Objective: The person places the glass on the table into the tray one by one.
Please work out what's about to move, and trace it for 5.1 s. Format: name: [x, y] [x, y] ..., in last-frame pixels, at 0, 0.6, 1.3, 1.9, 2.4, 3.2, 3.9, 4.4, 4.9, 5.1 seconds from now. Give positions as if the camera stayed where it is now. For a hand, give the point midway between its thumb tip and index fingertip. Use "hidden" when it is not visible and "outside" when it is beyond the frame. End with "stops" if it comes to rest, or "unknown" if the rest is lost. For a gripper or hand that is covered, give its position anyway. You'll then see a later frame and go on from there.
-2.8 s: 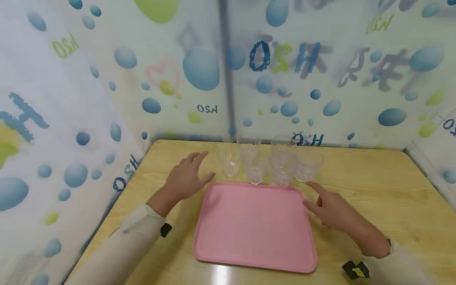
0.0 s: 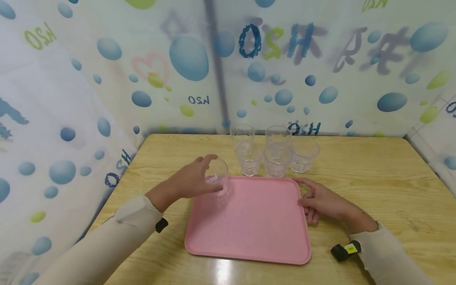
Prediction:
clear glass: [217, 177] [218, 178] [217, 184] [224, 184] stops
clear glass: [249, 160] [249, 160] [249, 160] [249, 160] [249, 160] [252, 160] [251, 160] [253, 157] [254, 166] [253, 174]
left hand: [216, 171] [218, 173] [218, 174] [226, 164] [246, 150] [256, 152] [254, 155] [255, 152] [256, 161] [255, 170]

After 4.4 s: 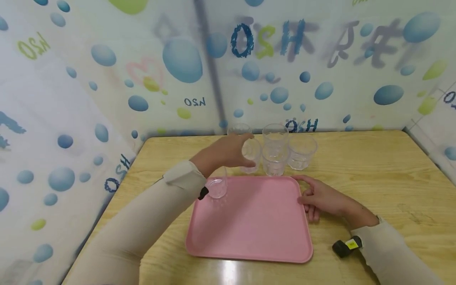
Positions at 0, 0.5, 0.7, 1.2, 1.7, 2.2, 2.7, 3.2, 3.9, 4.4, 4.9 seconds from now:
clear glass: [249, 156] [250, 166] [249, 173] [238, 193] [222, 209] [210, 212] [207, 213] stops
left hand: [251, 151] [252, 160] [251, 169] [241, 191] [226, 208] [214, 210] [211, 212] [211, 212] [211, 184] [230, 157] [236, 138]

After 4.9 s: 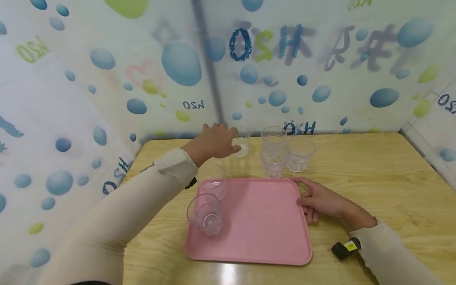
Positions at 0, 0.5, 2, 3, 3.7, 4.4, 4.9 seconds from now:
clear glass: [239, 142] [239, 142] [240, 145] [243, 156] [248, 170] [246, 182] [246, 183]
left hand: [235, 141] [240, 136] [242, 141] [247, 152] [251, 168] [249, 181] [249, 183]

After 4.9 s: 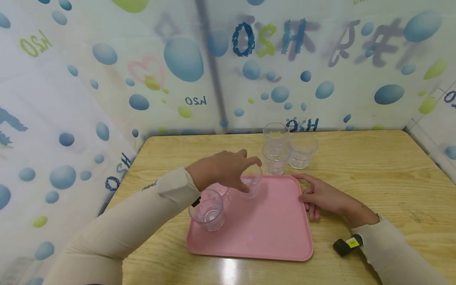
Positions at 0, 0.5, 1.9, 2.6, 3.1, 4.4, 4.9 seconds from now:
left hand: [251, 179] [250, 179] [189, 151] [204, 175] [208, 182] stops
right hand: [290, 187] [289, 187] [289, 187] [290, 187] [290, 187] [308, 153] [301, 140]

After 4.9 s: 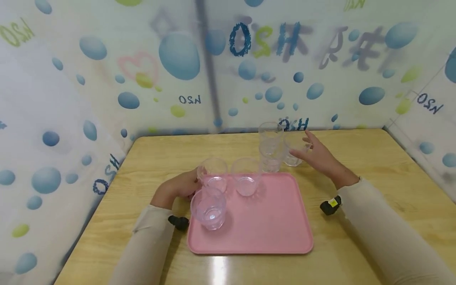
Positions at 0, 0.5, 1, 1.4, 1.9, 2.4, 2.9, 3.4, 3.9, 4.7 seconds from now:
clear glass: [296, 150] [300, 152] [302, 173] [267, 203] [252, 209] stops
right hand: [296, 138] [297, 143] [296, 166] [261, 198] [247, 205] [245, 205] [246, 207] [258, 186] [275, 159] [273, 148]

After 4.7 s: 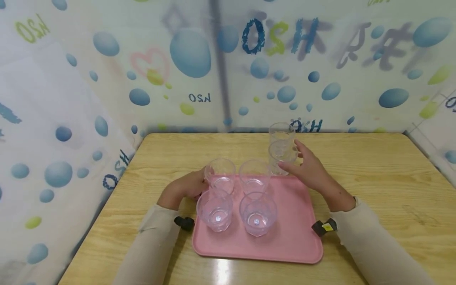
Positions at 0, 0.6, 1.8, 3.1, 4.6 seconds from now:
clear glass: [283, 158] [283, 159] [285, 160] [288, 180] [288, 181]
right hand: [284, 150] [282, 152] [285, 153] [286, 174] [292, 136]

